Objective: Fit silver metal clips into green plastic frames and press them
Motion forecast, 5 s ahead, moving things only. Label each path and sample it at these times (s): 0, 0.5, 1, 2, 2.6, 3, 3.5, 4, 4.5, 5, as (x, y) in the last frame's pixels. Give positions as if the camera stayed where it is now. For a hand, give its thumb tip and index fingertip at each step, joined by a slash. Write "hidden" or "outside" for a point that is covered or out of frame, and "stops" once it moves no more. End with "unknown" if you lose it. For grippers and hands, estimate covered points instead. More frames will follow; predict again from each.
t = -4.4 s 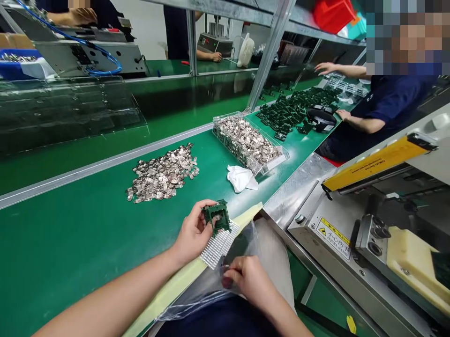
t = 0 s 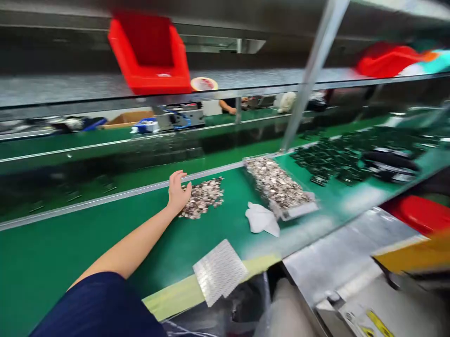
green plastic frame: (109, 186) (109, 186) (139, 224) (220, 251) (240, 278) (241, 282) (238, 286) (236, 285) (235, 292) (226, 244)
silver metal clip: hidden hidden (213, 202) (239, 265) (239, 282) hidden hidden hidden hidden hidden
left hand: (188, 184)/(185, 175) (110, 181)/(83, 180) (135, 219)/(126, 206) (211, 273)/(209, 248) (235, 299)/(236, 262) (232, 283)/(236, 264) (232, 281)/(235, 266) (232, 284)/(234, 265) (234, 296)/(236, 274) (227, 261)/(224, 241)

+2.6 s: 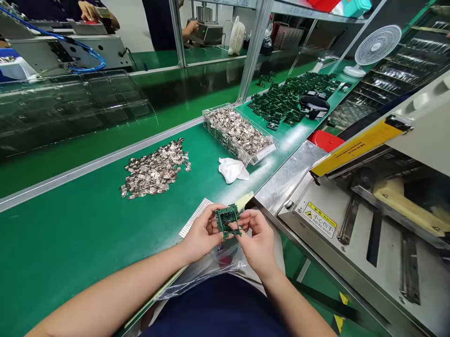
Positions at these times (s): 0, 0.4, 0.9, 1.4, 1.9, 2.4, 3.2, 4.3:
green plastic frame: (228, 221) (230, 223) (227, 227) (226, 227) (226, 232) (208, 201) (217, 206) (231, 217)
left hand: (234, 237)/(226, 211) (228, 228)/(227, 212) (227, 227)/(226, 214) (227, 229)/(225, 214) (232, 236)/(229, 220) (219, 214)/(210, 198) (223, 211)/(218, 198) (228, 227)/(231, 209)
right hand: (233, 222)/(239, 218) (233, 221)/(241, 220) (235, 222)/(239, 224) (228, 225)/(239, 230) (234, 236)/(246, 240) (230, 235)/(227, 240) (227, 251)/(229, 259) (234, 218)/(243, 228)

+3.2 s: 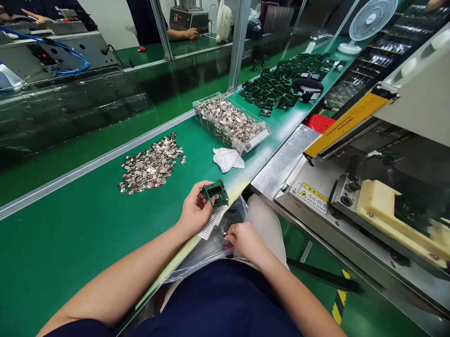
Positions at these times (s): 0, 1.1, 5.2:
green plastic frame: (215, 195) (229, 204) hidden
left hand: (218, 196)/(213, 185) (224, 211)/(226, 194) outside
right hand: (227, 236)/(229, 242) (229, 202)/(238, 210) unknown

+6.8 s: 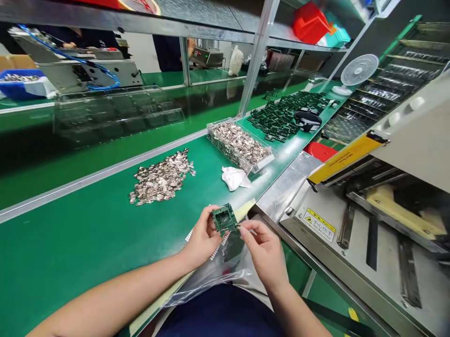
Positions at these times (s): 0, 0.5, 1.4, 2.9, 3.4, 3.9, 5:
green plastic frame: (224, 219) (226, 222) (226, 224) (228, 215) (226, 212) (227, 217) (435, 307)
left hand: (232, 230)/(222, 211) (228, 232)/(223, 216) (225, 227)/(222, 215) (231, 217)/(224, 207) (231, 214)/(223, 205) (225, 220)/(226, 207) (357, 260)/(363, 232)
right hand: (241, 228)/(241, 232) (233, 227)/(231, 230) (232, 226)/(231, 227) (227, 242)/(222, 252) (226, 252)/(230, 264) (233, 219)/(230, 223) outside

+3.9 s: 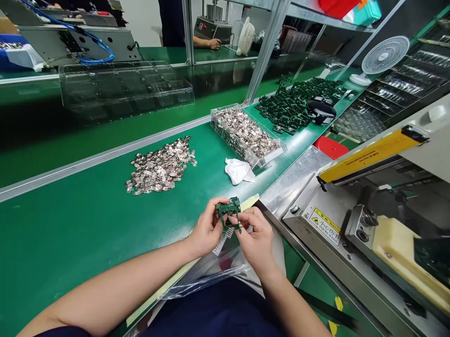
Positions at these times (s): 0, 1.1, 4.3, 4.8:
green plastic frame: (229, 213) outside hidden hidden
green plastic frame: hidden hidden outside (30, 200)
left hand: (226, 216)/(227, 203) (372, 272)/(382, 241) outside unknown
right hand: (236, 216)/(231, 220) outside (244, 215)/(240, 213) (194, 163)/(194, 162)

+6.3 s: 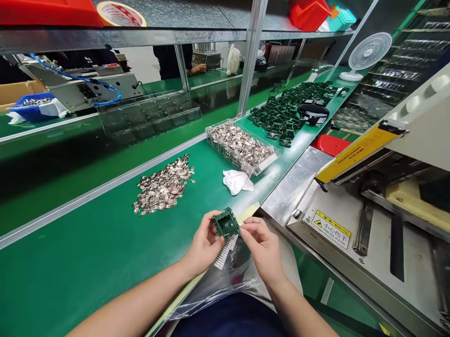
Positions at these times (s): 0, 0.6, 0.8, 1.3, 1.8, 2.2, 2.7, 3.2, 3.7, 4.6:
green plastic frame: (226, 224) (228, 226) (226, 228) (224, 231) (228, 240) (222, 224) (223, 225) (221, 223) (221, 227) (271, 256)
left hand: (229, 237)/(222, 216) (226, 232)/(223, 217) (227, 232)/(222, 219) (227, 233)/(223, 222) (230, 241)/(226, 229) (227, 228)/(220, 216) (226, 228)/(220, 215) (222, 228)/(218, 215) (220, 232)/(219, 217) (265, 258)/(271, 237)
right hand: (241, 230)/(239, 232) (231, 227)/(230, 233) (231, 229)/(231, 232) (228, 231)/(232, 235) (229, 243)/(236, 245) (240, 245)/(236, 248) (230, 250)/(228, 260) (237, 256)/(236, 263) (227, 232)/(226, 235) (277, 279)/(286, 238)

